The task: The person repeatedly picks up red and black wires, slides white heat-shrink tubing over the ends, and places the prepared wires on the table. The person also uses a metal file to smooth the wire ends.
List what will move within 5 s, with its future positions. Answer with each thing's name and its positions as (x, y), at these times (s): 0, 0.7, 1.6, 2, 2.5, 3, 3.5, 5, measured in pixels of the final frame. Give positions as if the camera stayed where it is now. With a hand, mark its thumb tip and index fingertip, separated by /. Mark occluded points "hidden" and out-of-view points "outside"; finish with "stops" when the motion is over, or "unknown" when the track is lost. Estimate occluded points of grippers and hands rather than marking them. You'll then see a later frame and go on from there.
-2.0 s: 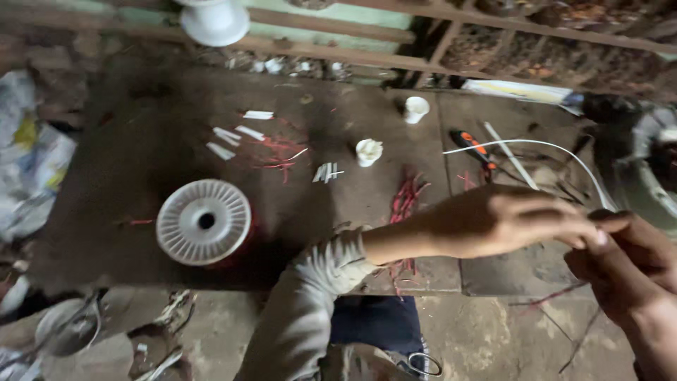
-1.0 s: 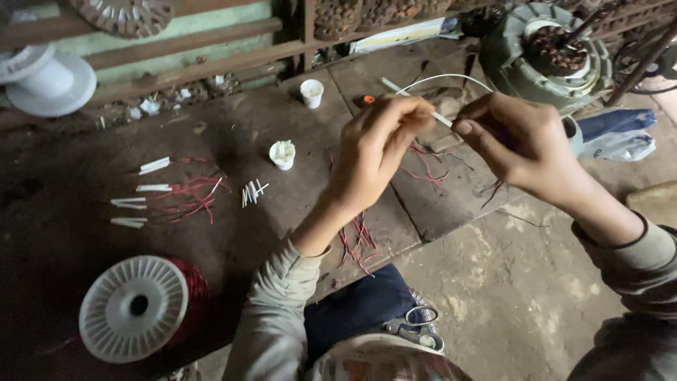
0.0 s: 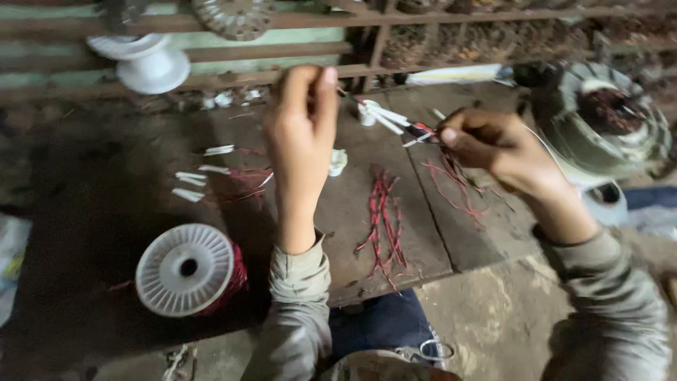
red and black wires with white sleeves: (415, 128) (241, 185) stops
red and black twisted wire bunch: (381, 222) (381, 222) (381, 222) (385, 217) (391, 213) (367, 167) (416, 153) (366, 172)
left hand: (330, 73)/(322, 80) (188, 263)/(175, 247) (225, 247)/(231, 222) (400, 181)/(388, 182) (388, 191)/(390, 179) (355, 152)/(355, 150) (341, 178)/(338, 167) (325, 149)/(326, 147)
right hand: (448, 136)/(446, 149) (341, 137)/(340, 125) (437, 190)/(445, 188) (465, 183)/(470, 180) (472, 168)/(473, 169) (366, 159)/(366, 161) (412, 135)/(411, 138) (363, 171)/(368, 173)

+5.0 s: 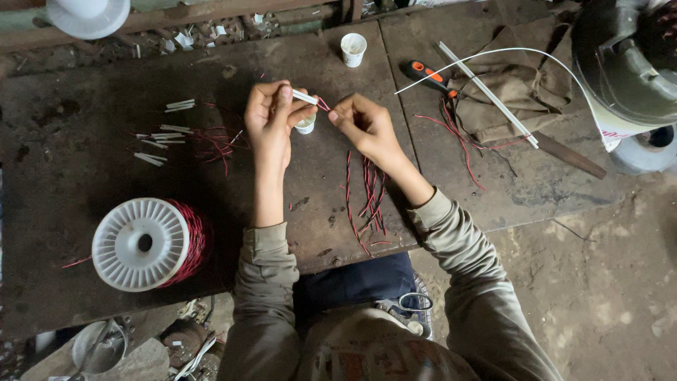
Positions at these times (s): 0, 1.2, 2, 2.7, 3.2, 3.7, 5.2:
red and black twisted wire bunch: (336, 116) (337, 120) (336, 116) (335, 120) (356, 112) (354, 107) (336, 123)
pair of white heat-shrink tubes: (304, 96) (304, 98) (312, 101) (307, 104) (336, 107) (334, 99) (320, 124)
left hand: (284, 89)/(287, 86) (284, 90)/(288, 86) (294, 93)/(296, 90) (291, 93)/(294, 89) (326, 101)/(322, 94) (295, 99)/(292, 95) (275, 79)/(285, 79)
right hand: (332, 116)/(338, 118) (329, 120)/(336, 117) (335, 118)/(338, 119) (333, 120)/(335, 125) (353, 93)/(351, 91) (357, 104)/(349, 92) (338, 120)/(333, 106)

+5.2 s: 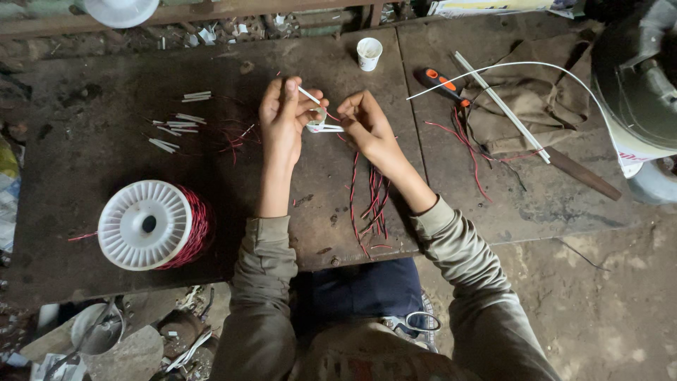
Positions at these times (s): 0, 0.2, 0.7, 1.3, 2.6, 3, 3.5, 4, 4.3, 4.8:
red and black twisted wire bunch: (347, 129) (348, 128) (351, 126) (364, 110) (364, 108) (413, 107) (419, 248) (419, 295) (400, 289) (405, 275)
pair of white heat-shrink tubes: (330, 128) (332, 129) (334, 128) (346, 96) (347, 98) (395, 102) (415, 271) (412, 333) (399, 329) (403, 316)
single white heat-shrink tube: (308, 95) (308, 95) (314, 98) (346, 94) (347, 96) (392, 95) (421, 272) (419, 334) (403, 329) (406, 317)
left hand: (290, 82)/(300, 83) (290, 83)/(300, 83) (298, 85)/(306, 86) (347, 105)/(356, 96) (334, 93)/(335, 69) (361, 106)/(374, 83) (358, 358)/(377, 355) (336, 375)/(372, 361) (354, 361)/(384, 350) (367, 335)/(395, 316)
right hand: (347, 125)/(343, 111) (349, 124)/(345, 111) (348, 124)/(347, 110) (369, 105)/(369, 87) (363, 107)/(358, 114) (423, 106)/(412, 106) (436, 230)/(428, 199) (416, 331)/(403, 276) (400, 318)/(379, 271) (382, 253)/(384, 222)

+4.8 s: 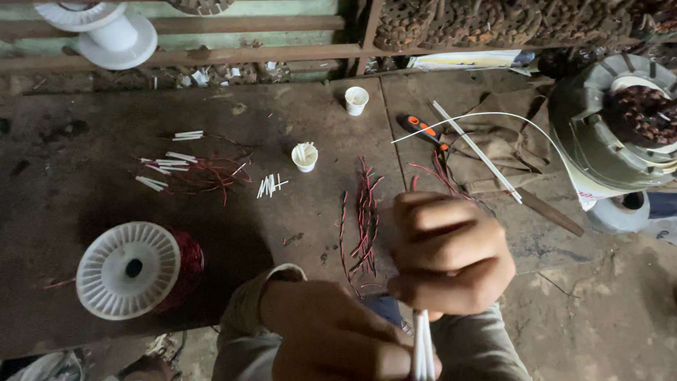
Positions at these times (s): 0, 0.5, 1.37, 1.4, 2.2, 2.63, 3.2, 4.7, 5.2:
red and black twisted wire bunch: (421, 307) (394, 147) (422, 316) (420, 316) (374, 179) (355, 167) (387, 294) (355, 145) (344, 159)
pair of white heat-shrink tubes: (423, 345) (373, 163) (428, 348) (427, 348) (379, 212) (359, 155) (404, 317) (331, 133) (329, 146)
single white heat-shrink tube: (426, 345) (401, 159) (449, 350) (447, 349) hidden hidden (419, 318) (336, 131) (335, 146)
left hand: (391, 366)/(414, 346) (342, 191)/(345, 183) (359, 380)/(398, 372) (365, 377)/(401, 370) (364, 208)/(365, 179) (348, 175)/(339, 161) (334, 273)/(364, 287) (281, 123)/(276, 77) (302, 135)/(302, 118)
right hand: (401, 288)/(397, 260) (402, 141)/(396, 140) (436, 324)/(401, 326) (435, 322)/(399, 325) (365, 168)/(358, 167) (361, 154)/(369, 142) (394, 282)/(380, 289) (366, 145)/(369, 144) (350, 173)/(346, 136)

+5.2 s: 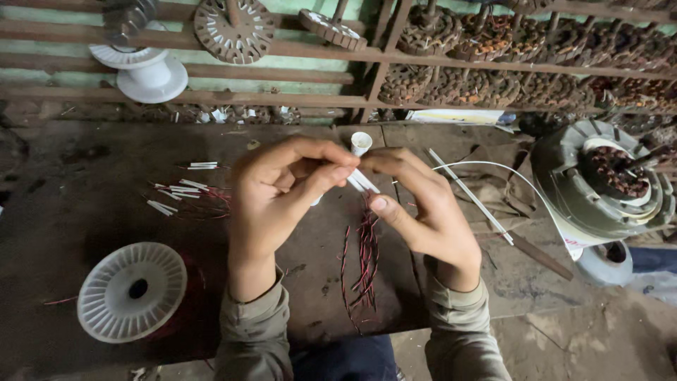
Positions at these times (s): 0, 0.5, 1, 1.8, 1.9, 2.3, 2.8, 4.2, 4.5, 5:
red and black twisted wire bunch: (372, 192) (387, 185) (395, 182) (402, 177) (404, 177) (404, 185) (425, 185) outside outside (533, 376)
pair of white heat-shrink tubes: (361, 181) (385, 182) (398, 183) (415, 183) (417, 183) (414, 188) (438, 185) hidden hidden hidden
single white heat-shrink tube: (366, 181) (384, 182) (395, 182) hidden hidden hidden hidden hidden hidden hidden
left hand: (341, 170)/(343, 157) (358, 178)/(362, 168) (365, 175)/(369, 165) (373, 178)/(370, 145) (372, 174)/(368, 140) (375, 177)/(377, 151) (384, 186)/(392, 169) (465, 339)/(460, 351) (483, 356)/(497, 344) (481, 339)/(478, 347)
right hand: (375, 205)/(374, 174) (378, 192)/(369, 180) (377, 190)/(380, 180) (391, 177)/(390, 174) (389, 180)/(389, 170) (388, 188)/(390, 178) (409, 195)/(412, 188) (487, 377)/(495, 379) (500, 368)/(494, 371) (496, 363)/(502, 357)

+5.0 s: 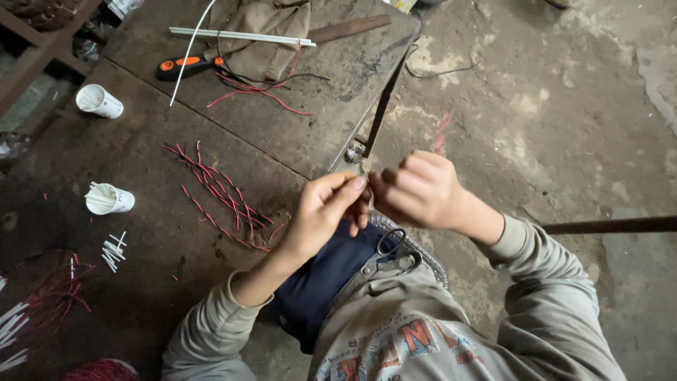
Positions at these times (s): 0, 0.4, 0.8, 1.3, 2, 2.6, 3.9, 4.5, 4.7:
red and black twisted wire bunch: (397, 185) (399, 203) (375, 180) (328, 200) (313, 270) (248, 263) outside stops
pair of white heat-shrink tubes: hidden hidden hidden hidden hidden (233, 278) outside stops
left hand: (357, 181)/(363, 187) (360, 199)/(363, 184) (353, 182)/(350, 188) (302, 216)/(305, 210) (274, 317)/(268, 320) (190, 322)/(201, 323) (60, 249)/(55, 249) (161, 189)/(145, 187) (156, 191)/(141, 183)
right hand: (378, 191)/(378, 182) (385, 191)/(382, 200) (370, 189)/(369, 181) (320, 222)/(316, 216) (302, 297)/(290, 294) (248, 290)/(236, 282) (148, 78)/(141, 60) (200, 112)/(183, 96) (165, 128)/(137, 114)

